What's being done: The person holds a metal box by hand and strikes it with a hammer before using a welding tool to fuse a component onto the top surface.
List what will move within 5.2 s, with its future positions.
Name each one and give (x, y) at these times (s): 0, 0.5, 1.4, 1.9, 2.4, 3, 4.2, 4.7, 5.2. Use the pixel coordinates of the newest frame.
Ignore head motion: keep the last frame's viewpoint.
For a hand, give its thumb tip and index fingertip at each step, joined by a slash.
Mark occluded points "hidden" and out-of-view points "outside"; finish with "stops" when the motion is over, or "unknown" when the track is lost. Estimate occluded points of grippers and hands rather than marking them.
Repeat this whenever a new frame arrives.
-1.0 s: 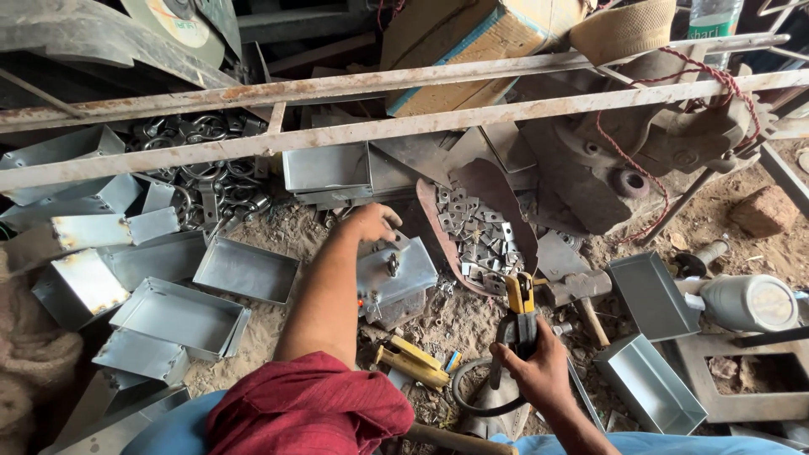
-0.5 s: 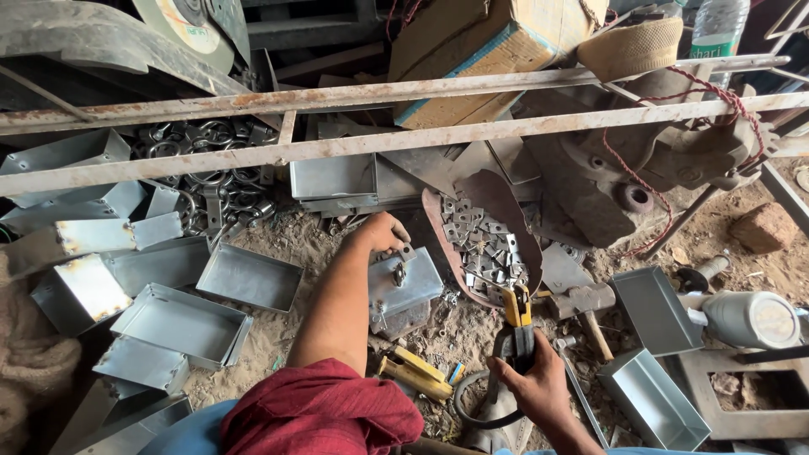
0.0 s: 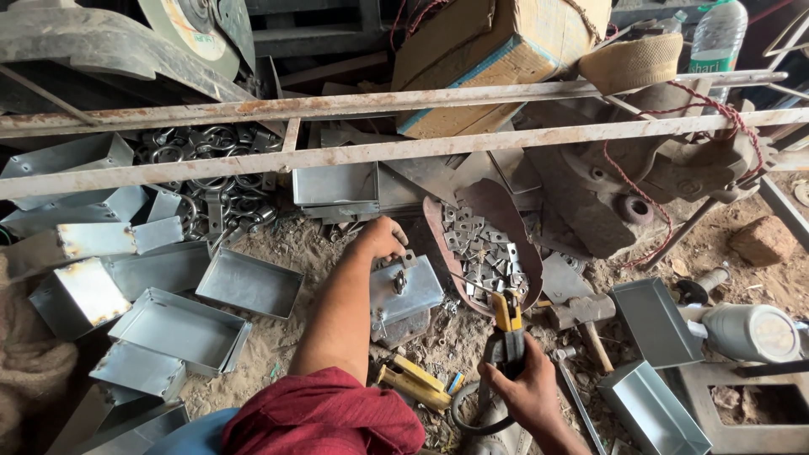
yellow and black welding electrode holder: (509, 332) (478, 294) (476, 294) (471, 293) (468, 292) (469, 295) (471, 296) (471, 299) (464, 308)
left hand: (402, 252)/(405, 244) (401, 251)/(401, 240) (400, 251)/(398, 235) (401, 251)/(398, 235) (400, 249)/(398, 232) (397, 250)/(397, 234) (399, 247)/(397, 233) (395, 242)/(400, 230) (379, 228)/(380, 227)
right hand: (482, 365)/(498, 347) (456, 326)/(471, 304) (454, 324)/(466, 309) (448, 324)/(463, 309) (444, 323)/(460, 308) (446, 326)/(462, 308) (446, 329)/(463, 313) (449, 328)/(465, 314) (445, 342)/(457, 320)

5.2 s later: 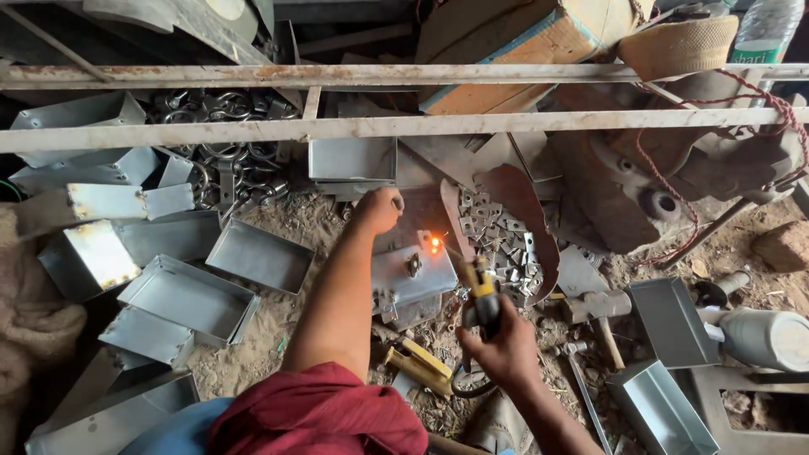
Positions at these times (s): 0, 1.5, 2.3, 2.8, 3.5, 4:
yellow and black welding electrode holder: (484, 297) (447, 301) (447, 296) (445, 298) (449, 296) (452, 294)
left hand: (398, 211)/(399, 210) (365, 193)/(372, 194) stops
right hand: (462, 330)/(475, 309) (443, 330)/(463, 313) stops

